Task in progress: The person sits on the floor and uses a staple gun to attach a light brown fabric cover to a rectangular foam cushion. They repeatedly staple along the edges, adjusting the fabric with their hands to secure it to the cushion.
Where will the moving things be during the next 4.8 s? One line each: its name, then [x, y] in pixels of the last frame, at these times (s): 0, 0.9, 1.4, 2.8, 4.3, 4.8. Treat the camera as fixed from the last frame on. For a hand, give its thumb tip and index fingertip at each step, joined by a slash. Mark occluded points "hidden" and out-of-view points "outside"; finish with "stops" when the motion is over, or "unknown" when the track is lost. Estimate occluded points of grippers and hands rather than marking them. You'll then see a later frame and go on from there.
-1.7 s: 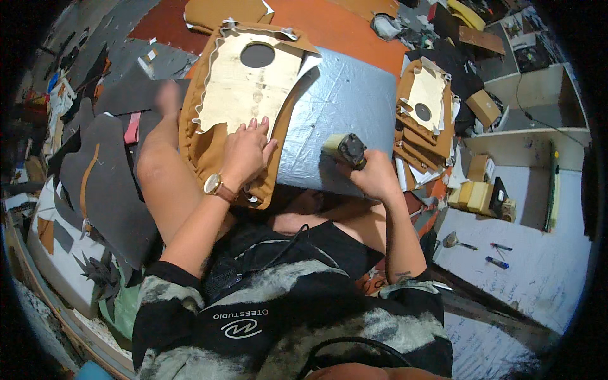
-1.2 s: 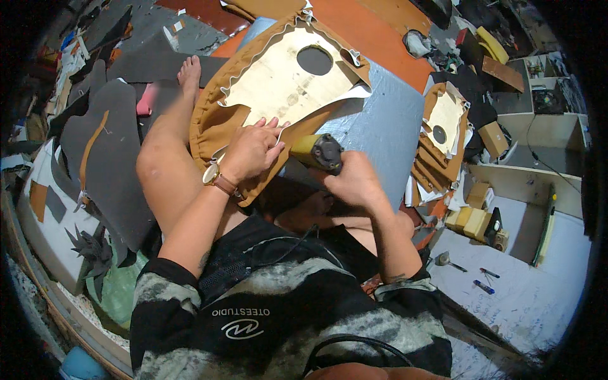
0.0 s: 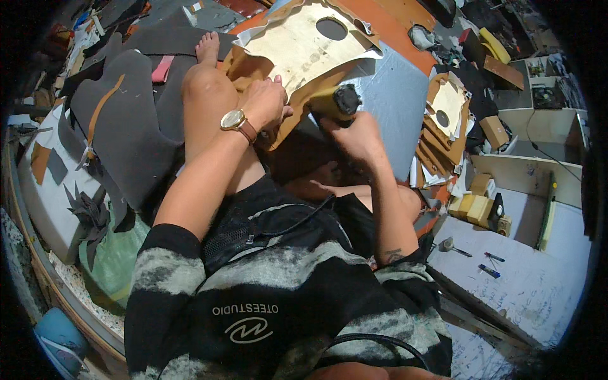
wooden cushion panel with light brown cover: [296, 59] [296, 55] [296, 50] [284, 54] [299, 51] [296, 56]
yellow and black staple gun: [336, 103] [310, 125] [316, 122] [339, 38] [362, 77] [356, 87]
left hand: [288, 112]/[277, 83] [289, 105]/[278, 78] [285, 105]/[274, 85] [338, 77]/[320, 80] [333, 75]/[315, 74] [326, 80]/[308, 82]
right hand: [326, 125]/[332, 120] [309, 151]/[317, 144] [310, 146]/[317, 136] [356, 57]/[364, 53] [353, 94]/[358, 91] [348, 101]/[357, 102]

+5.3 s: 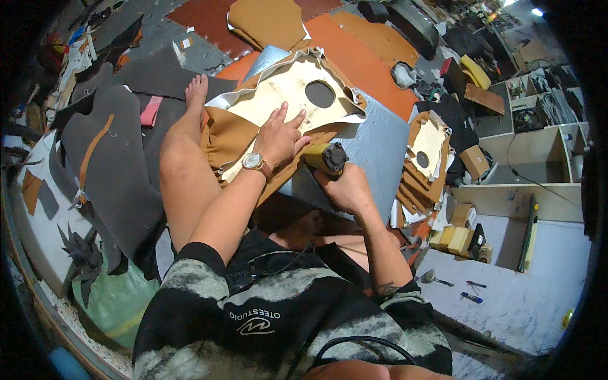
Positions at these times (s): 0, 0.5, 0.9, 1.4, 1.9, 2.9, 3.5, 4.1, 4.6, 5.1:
wooden cushion panel with light brown cover: [280, 114] [273, 112] [269, 120] [257, 121] [259, 122] [258, 132] [260, 131] [262, 131] [267, 133] [268, 135]
yellow and black staple gun: [326, 159] [331, 163] [379, 134] [373, 132] [379, 135] [374, 148] [379, 148] [368, 149] [370, 153] [354, 155]
left hand: [309, 142]/[294, 139] [300, 146]/[292, 138] [322, 165]/[314, 146] [352, 141]/[339, 137] [344, 136]/[329, 141] [350, 140]/[337, 142] [337, 141]/[329, 138] [339, 141]/[329, 136] [329, 143]/[329, 130] [330, 144]/[330, 131]
right hand: [321, 179]/[330, 174] [327, 183]/[332, 176] [369, 151]/[376, 148] [363, 148]/[372, 153] [370, 150]/[372, 150] [363, 163]/[370, 166] [367, 164]/[370, 162] [355, 164]/[361, 162] [354, 169]/[359, 167] [341, 174]/[349, 174]

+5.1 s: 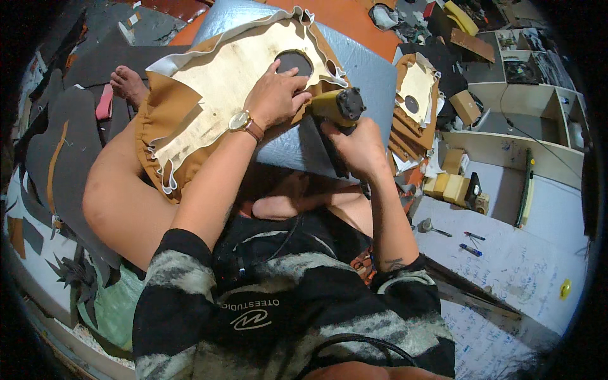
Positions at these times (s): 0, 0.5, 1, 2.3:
wooden cushion panel with light brown cover: [237, 93] [240, 91] [251, 82] [434, 117]
yellow and black staple gun: [338, 107] [337, 129] [409, 213] [373, 200]
left hand: [308, 95]/[306, 81] [305, 82]/[300, 78] [203, 50]/[183, 57] [297, 181]/[320, 139]
right hand: [325, 130]/[334, 128] [326, 148]/[333, 138] [397, 213]/[402, 213] [357, 203]/[372, 202]

